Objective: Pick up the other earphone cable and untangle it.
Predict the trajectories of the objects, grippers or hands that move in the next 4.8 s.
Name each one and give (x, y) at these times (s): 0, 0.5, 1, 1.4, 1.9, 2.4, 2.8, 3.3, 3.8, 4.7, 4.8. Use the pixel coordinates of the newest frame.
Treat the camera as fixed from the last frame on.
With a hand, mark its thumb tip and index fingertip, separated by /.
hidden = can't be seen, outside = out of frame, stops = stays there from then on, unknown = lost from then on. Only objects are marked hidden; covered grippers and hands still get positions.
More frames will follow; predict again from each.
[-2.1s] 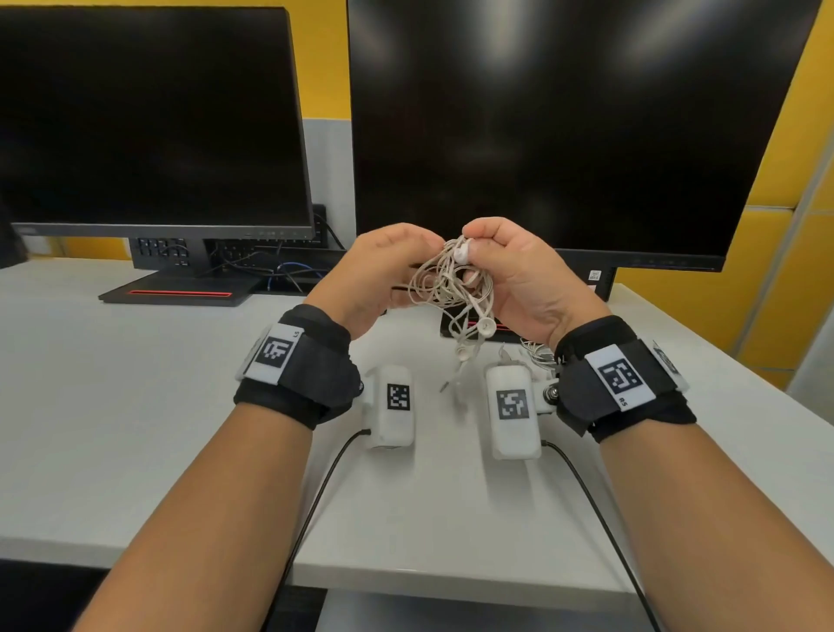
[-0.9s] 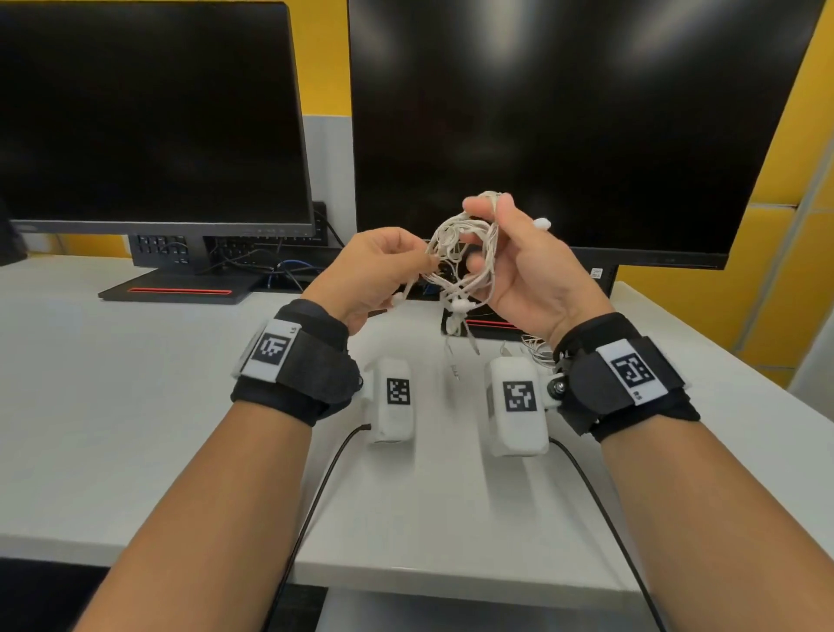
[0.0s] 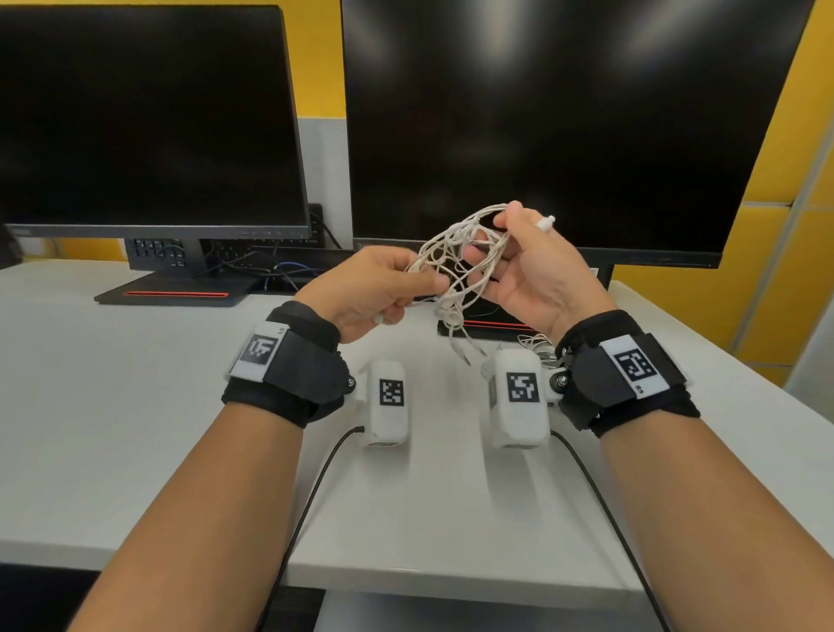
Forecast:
tangled white earphone cable: (463, 261) (434, 245) (430, 237) (450, 238) (423, 240) (423, 240) (430, 236) (419, 242) (425, 274) (446, 277) (453, 282)
left hand: (443, 282)/(442, 281) (404, 224)/(415, 226) (396, 220)/(406, 218) (430, 234)/(441, 249) (401, 219)/(413, 223) (435, 256)/(437, 257) (414, 263)/(426, 265) (359, 254)/(374, 228) (404, 236)/(415, 236) (385, 246)/(388, 231) (387, 251)/(394, 245)
right hand: (512, 207)/(492, 218) (437, 294)/(425, 265) (438, 287)/(436, 285) (446, 270)/(442, 271) (447, 277)/(436, 268) (459, 256)/(452, 261) (471, 245)/(460, 252) (494, 245)/(486, 226) (457, 243)/(448, 251) (447, 278)/(444, 288) (452, 271)/(442, 279)

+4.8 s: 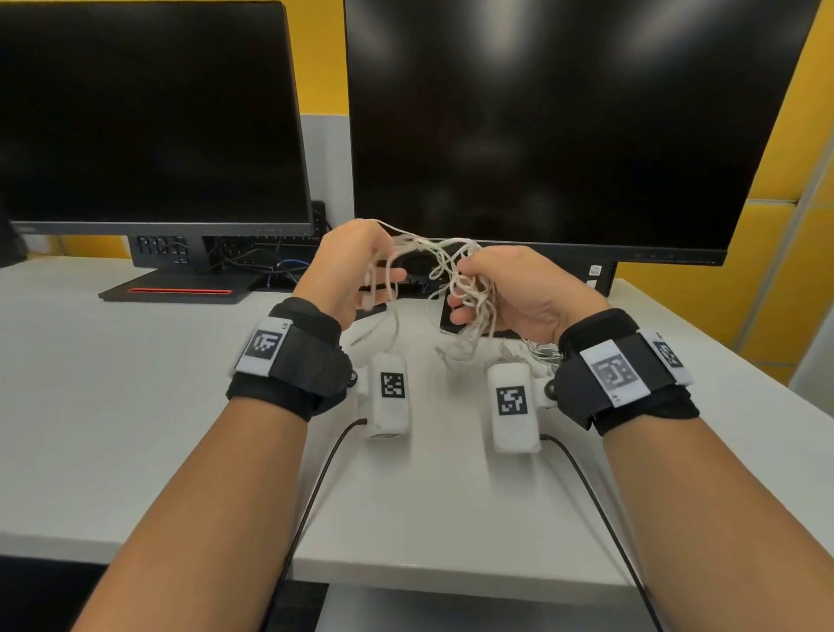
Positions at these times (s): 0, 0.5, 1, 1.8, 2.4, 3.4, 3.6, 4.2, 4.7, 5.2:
tangled white earphone cable: (456, 279) (452, 274) (459, 280) (450, 258) (440, 247) (469, 269) (470, 272) (422, 263) (424, 292) (469, 267)
left hand: (390, 248)/(397, 242) (390, 227)/(399, 241) (448, 270)/(450, 246) (419, 229)/(403, 240) (419, 255)/(407, 259) (410, 230)/(428, 227) (435, 216)/(464, 253) (403, 246)/(408, 236) (415, 240)/(427, 241) (424, 275)/(435, 280)
right hand: (455, 268)/(444, 276) (435, 299)/(430, 229) (450, 251)/(436, 214) (471, 246)/(476, 257) (459, 231)/(448, 247) (503, 214)/(441, 257) (498, 208)/(435, 257) (460, 270)/(455, 260) (444, 269)/(423, 268) (482, 243)/(474, 249)

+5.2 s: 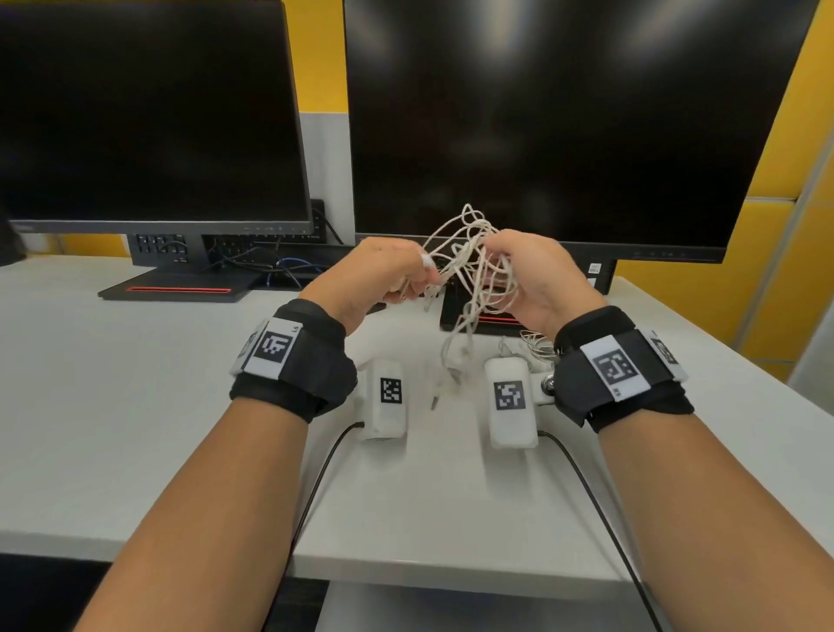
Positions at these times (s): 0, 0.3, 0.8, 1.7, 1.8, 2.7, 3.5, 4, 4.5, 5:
tangled white earphone cable: (469, 265) (470, 265) (444, 256) (444, 299) (446, 291) (458, 286) (446, 303) (445, 326) (444, 327) (455, 310)
left hand: (424, 273)/(435, 278) (449, 248)/(440, 268) (419, 250)/(421, 251) (433, 272)/(429, 269) (422, 273)/(424, 268) (436, 278)/(444, 249) (412, 254)/(421, 258) (430, 254)/(423, 236) (433, 257)/(443, 258) (409, 245)/(424, 236)
right hand: (481, 241)/(473, 247) (477, 224)/(468, 242) (474, 237)/(479, 251) (443, 268)/(442, 279) (450, 259)/(449, 275) (476, 233)/(464, 242) (465, 260)/(479, 223) (441, 263)/(437, 259) (453, 256)/(446, 256) (490, 223)/(477, 223)

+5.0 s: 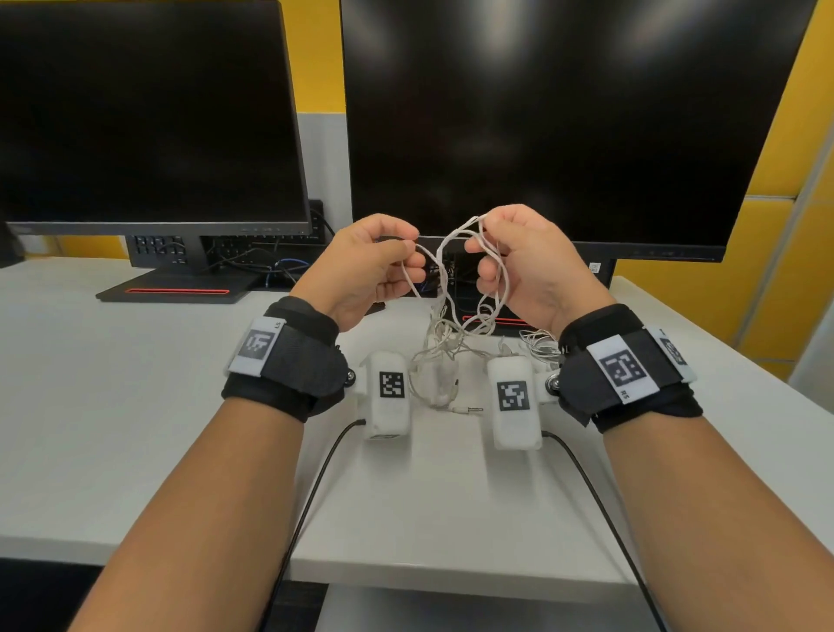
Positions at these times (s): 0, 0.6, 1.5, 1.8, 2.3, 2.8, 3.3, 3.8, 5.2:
tangled white earphone cable: (453, 310) (446, 298) (451, 288) (449, 294) (402, 276) (437, 296) (468, 299) (457, 302) (459, 284)
left hand: (407, 245)/(421, 237) (435, 305)/(438, 299) (434, 276)/(436, 280) (445, 279)/(443, 284) (361, 211)/(363, 218) (431, 242)/(434, 211) (432, 238)/(434, 251) (406, 252)/(417, 254) (435, 273)/(432, 264)
right hand: (488, 222)/(476, 223) (497, 188)/(489, 189) (455, 251)/(463, 230) (471, 241)/(468, 224) (448, 270)/(444, 269) (435, 270)/(424, 260) (452, 248)/(447, 260) (441, 255)/(435, 256) (481, 218)/(476, 245)

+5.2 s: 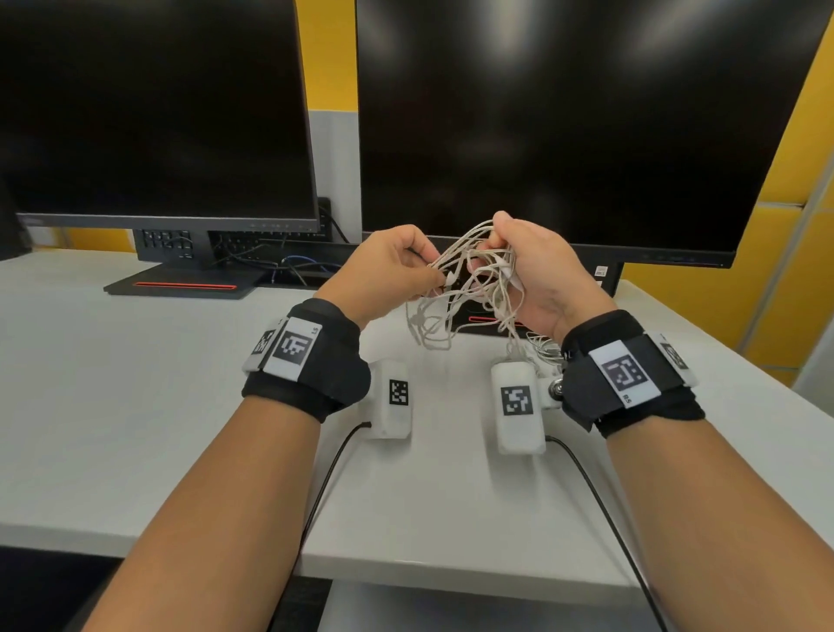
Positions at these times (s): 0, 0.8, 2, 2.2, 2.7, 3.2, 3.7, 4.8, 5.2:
tangled white earphone cable: (469, 284) (461, 319) (414, 317) (413, 312) (416, 308) (418, 291) (437, 359) (467, 328) (454, 266)
left hand: (446, 273)/(442, 264) (429, 239)/(433, 235) (395, 200)/(411, 200) (399, 178)/(423, 201) (414, 163)/(447, 196) (399, 241)/(403, 223) (436, 352)/(449, 339) (460, 319)/(452, 329) (419, 255)/(419, 241)
right hand: (493, 218)/(488, 246) (455, 247)/(443, 260) (425, 328)/(422, 289) (417, 330)/(409, 299) (415, 325)/(412, 292) (462, 260)/(443, 255) (458, 276)/(449, 256) (473, 224)/(457, 229) (467, 247)/(459, 265)

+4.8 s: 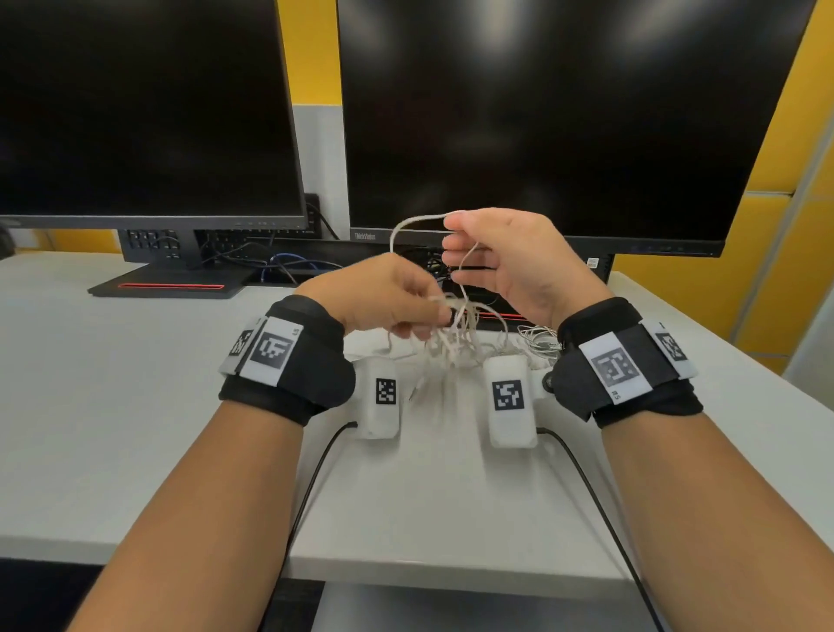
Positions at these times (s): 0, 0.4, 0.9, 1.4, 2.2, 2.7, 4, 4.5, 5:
tangled white earphone cable: (456, 323) (441, 260) (443, 257) (449, 272) (438, 295) (436, 303) (414, 263) (430, 282) (439, 278)
left hand: (448, 314)/(441, 325) (406, 249)/(405, 235) (376, 235)/(386, 243) (419, 232)/(422, 222) (437, 230)/(429, 262) (437, 235)/(432, 261) (375, 219)/(386, 220) (437, 245)/(436, 227) (438, 242)/(439, 220)
right hand: (459, 217)/(443, 223) (454, 241)/(446, 259) (468, 230)/(460, 251) (442, 233)/(443, 256) (425, 272)/(431, 270) (419, 288)/(423, 298) (465, 265)/(456, 254) (451, 242)/(460, 235) (459, 246)/(454, 235)

